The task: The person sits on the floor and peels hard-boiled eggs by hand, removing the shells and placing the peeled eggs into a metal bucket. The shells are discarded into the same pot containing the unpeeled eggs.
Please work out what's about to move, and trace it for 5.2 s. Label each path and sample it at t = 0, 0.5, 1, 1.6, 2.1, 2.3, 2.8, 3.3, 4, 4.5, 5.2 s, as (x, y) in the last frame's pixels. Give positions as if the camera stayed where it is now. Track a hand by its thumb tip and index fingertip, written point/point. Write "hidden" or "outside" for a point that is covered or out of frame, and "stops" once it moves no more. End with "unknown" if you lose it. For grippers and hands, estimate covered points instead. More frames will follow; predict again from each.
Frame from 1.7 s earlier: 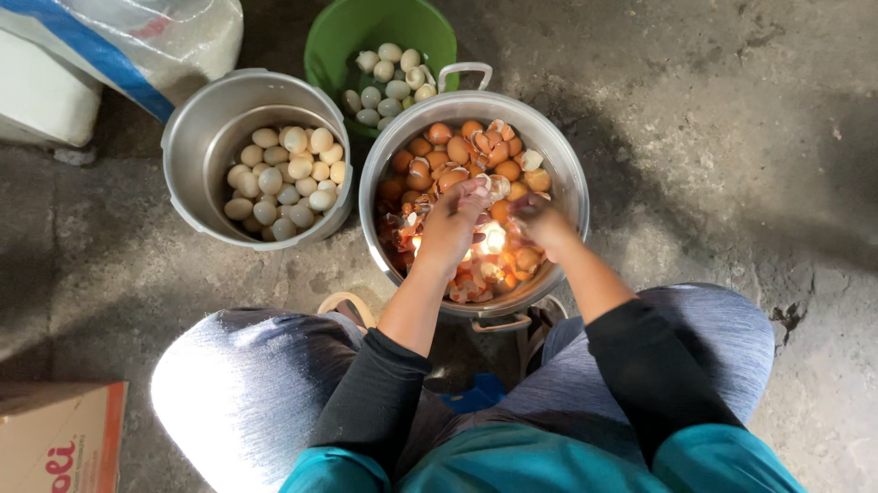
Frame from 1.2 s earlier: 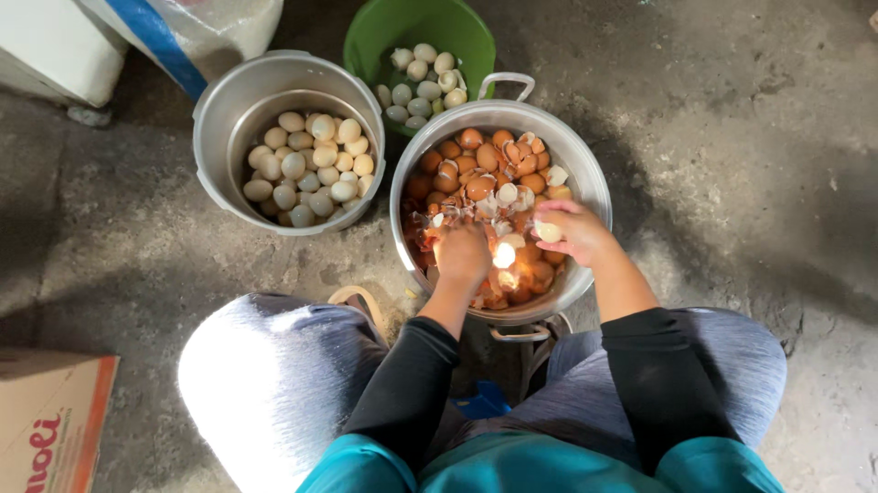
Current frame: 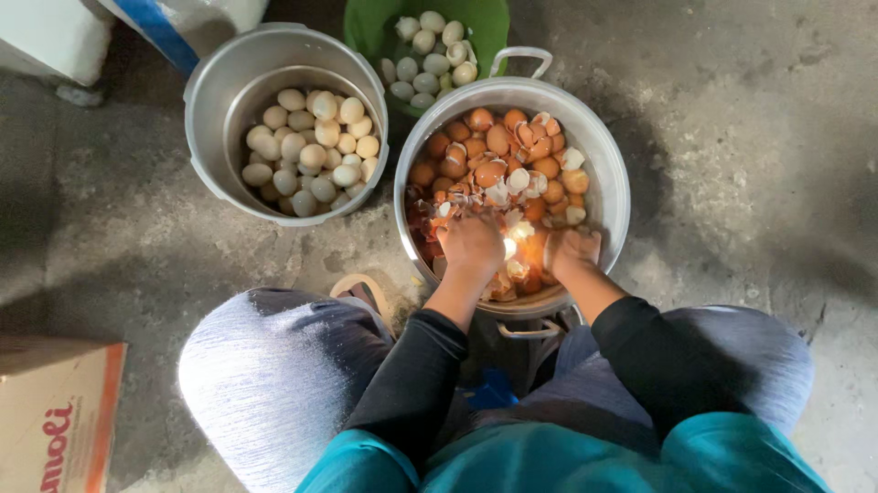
hard-boiled egg: hidden hidden hidden (544, 241) (545, 237) (545, 235) (567, 214) (564, 216) (560, 210) (547, 209) (547, 221)
left hand: (491, 227)/(486, 215) (505, 226)/(495, 217) (519, 224)/(494, 210) (516, 222)/(495, 207) (517, 219)/(495, 204) (526, 217)/(512, 201) (564, 235)/(563, 190) (568, 247)/(563, 188) (572, 248)/(566, 178) (554, 227)/(543, 193) (539, 219)/(544, 204)
right hand: (552, 242)/(556, 241) (527, 273)/(551, 249) (523, 289)/(530, 270) (534, 258)/(548, 244) (529, 281)/(537, 264) (537, 244)/(547, 225) (575, 234)/(584, 189) (595, 220)/(583, 194) (573, 226)/(555, 189) (580, 218)/(564, 185) (579, 219)/(564, 198)

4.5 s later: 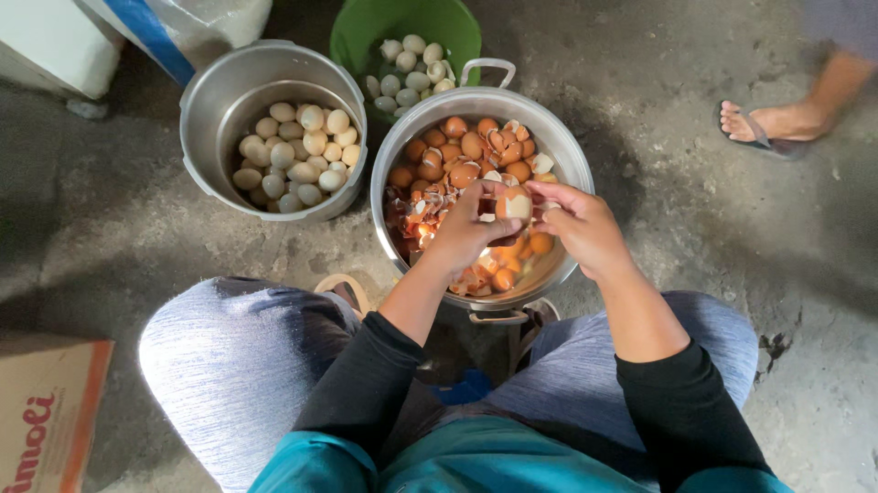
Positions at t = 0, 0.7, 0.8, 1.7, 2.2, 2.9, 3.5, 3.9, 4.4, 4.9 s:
hard-boiled egg: (513, 207) (513, 218) (513, 215) (515, 222) (510, 218) (504, 220) (503, 222) (506, 226) (505, 230) (495, 229)
left hand: (518, 222)/(510, 193) (502, 214)/(511, 202) (504, 214)/(512, 201) (527, 245)/(520, 208) (516, 241)/(512, 205) (512, 238)/(505, 206) (513, 247)/(515, 207) (511, 252)/(513, 213) (501, 221)/(497, 211) (498, 221)/(493, 214)
right hand: (544, 215)/(529, 185) (543, 216)/(530, 197) (544, 212)/(532, 198) (533, 229)/(526, 209) (529, 226)/(519, 205) (527, 227)/(516, 209) (528, 221)/(523, 215) (529, 227)/(523, 216) (535, 227)/(530, 215) (511, 242)/(517, 213)

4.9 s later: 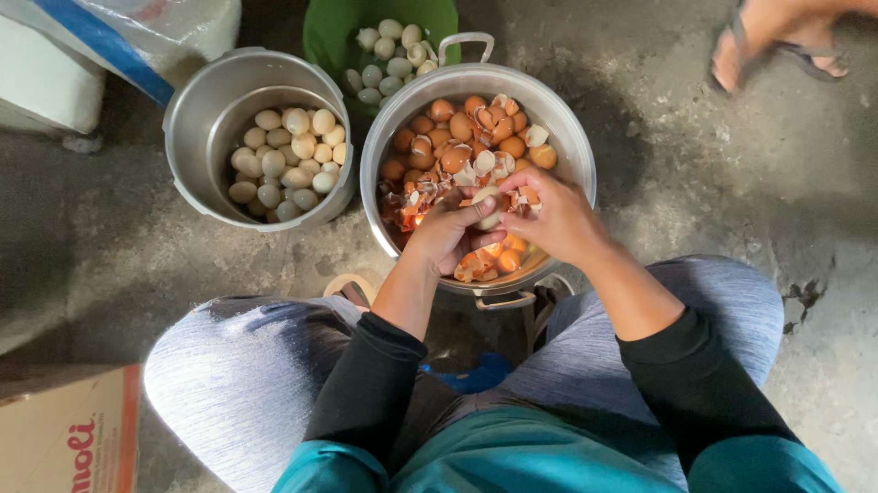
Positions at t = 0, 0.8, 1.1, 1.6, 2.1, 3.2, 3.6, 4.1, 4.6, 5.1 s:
hard-boiled egg: (487, 208) (490, 201) (529, 208) (484, 223) (457, 210) (462, 221) (473, 242) (394, 204) (297, 158) (297, 158)
left hand: (490, 199)/(486, 193) (471, 185)/(490, 194) (481, 191)/(496, 189) (459, 187)/(490, 202) (441, 182)/(461, 188) (448, 198)/(455, 200) (467, 221)/(467, 222) (457, 213)/(455, 208) (390, 164)/(390, 158) (477, 195)/(465, 180)
right hand: (504, 220)/(507, 189) (533, 179)/(523, 168) (536, 158)/(501, 186) (535, 194)/(530, 186) (473, 204)/(477, 188) (532, 212)/(523, 216) (500, 211)/(494, 213) (518, 236)/(535, 225) (514, 246)/(525, 232) (509, 256)/(514, 241)

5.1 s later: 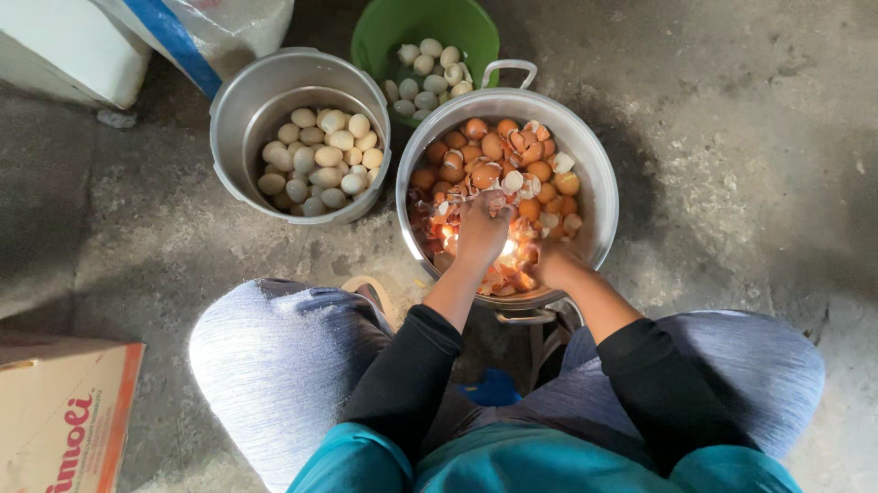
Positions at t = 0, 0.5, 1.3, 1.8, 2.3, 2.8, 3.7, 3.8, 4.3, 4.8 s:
hard-boiled egg: hidden (536, 234) (551, 220) (557, 206) stops
left hand: (507, 210)/(495, 195) (508, 206)/(495, 190) (536, 227)/(541, 207) (552, 223)/(558, 188) (551, 221)/(551, 191) (552, 220)/(552, 186) (565, 220)/(552, 186) (565, 219)/(551, 186) (547, 203)/(547, 186) (545, 204)/(547, 182)
right hand: (525, 272)/(530, 259) (516, 256)/(537, 226) (550, 244)/(560, 198) (566, 226)/(574, 209) (563, 227)/(576, 212) (561, 225)/(572, 207) (572, 216)/(574, 195) (572, 216)/(573, 195) (564, 214)/(560, 186) (565, 216)/(561, 188)

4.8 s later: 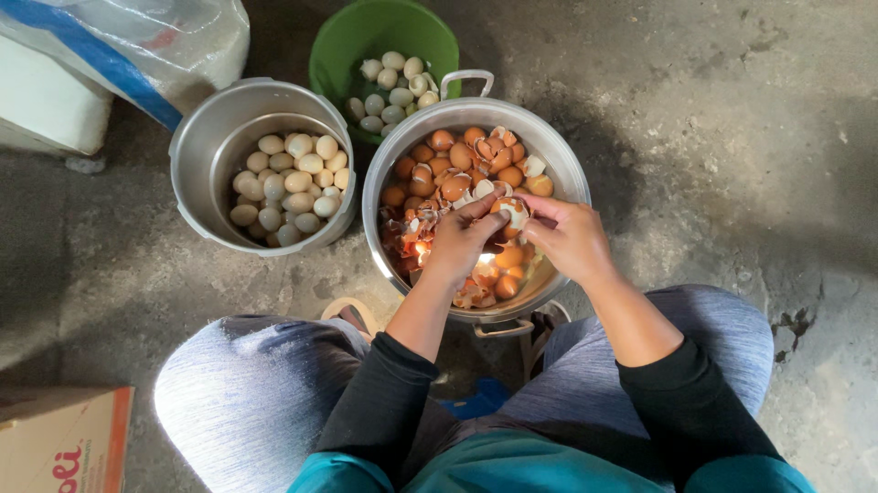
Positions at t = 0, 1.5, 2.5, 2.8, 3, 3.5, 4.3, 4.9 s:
left hand: (502, 214)/(505, 190) (507, 228)/(502, 199) (518, 238)/(507, 200) (515, 235)/(507, 199) (510, 235)/(504, 198) (505, 235)/(504, 202) (494, 223)/(488, 195) (467, 206)/(460, 189)
right hand: (525, 224)/(518, 196) (540, 201)/(529, 194) (520, 229)/(515, 196) (527, 231)/(517, 195) (534, 228)/(520, 194) (537, 228)/(521, 195) (522, 195)/(509, 206) (516, 225)/(527, 210)

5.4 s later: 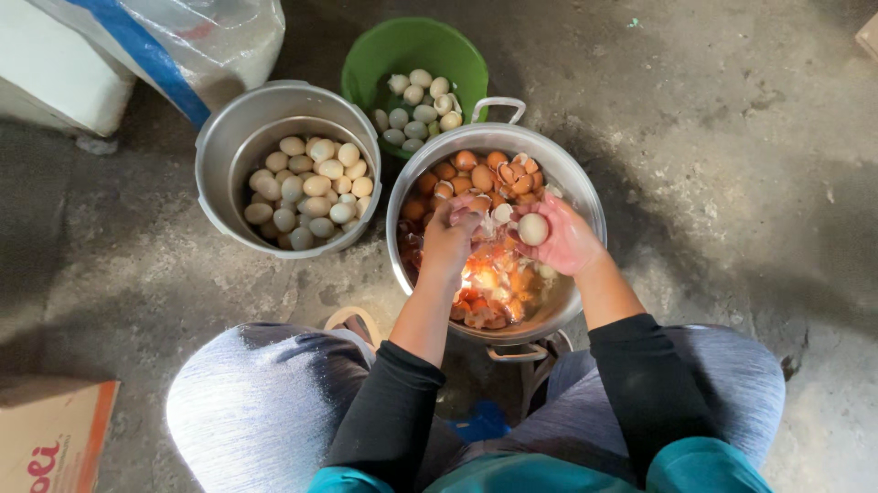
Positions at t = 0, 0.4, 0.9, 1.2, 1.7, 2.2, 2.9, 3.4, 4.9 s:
hard-boiled egg: (532, 229) (489, 230) (381, 66) (404, 77) stops
brown-shelled boiled egg: hidden hidden hidden hidden hidden hidden hidden (497, 267) (534, 244)
left hand: (477, 216)/(470, 201) (432, 198)/(425, 190) (424, 199)/(418, 191) (425, 200)/(418, 190) (430, 197)/(423, 187) (440, 193)/(434, 185) (465, 212)/(462, 199) (479, 219)/(478, 208) (528, 248)/(534, 220)
right hand: (551, 197)/(525, 211) (499, 207)/(485, 211) (484, 196)/(487, 188) (506, 193)/(503, 192) (478, 195)/(488, 169) (471, 295)/(475, 277) (478, 277)/(483, 273) (483, 280)/(495, 260) (545, 264)/(554, 248)

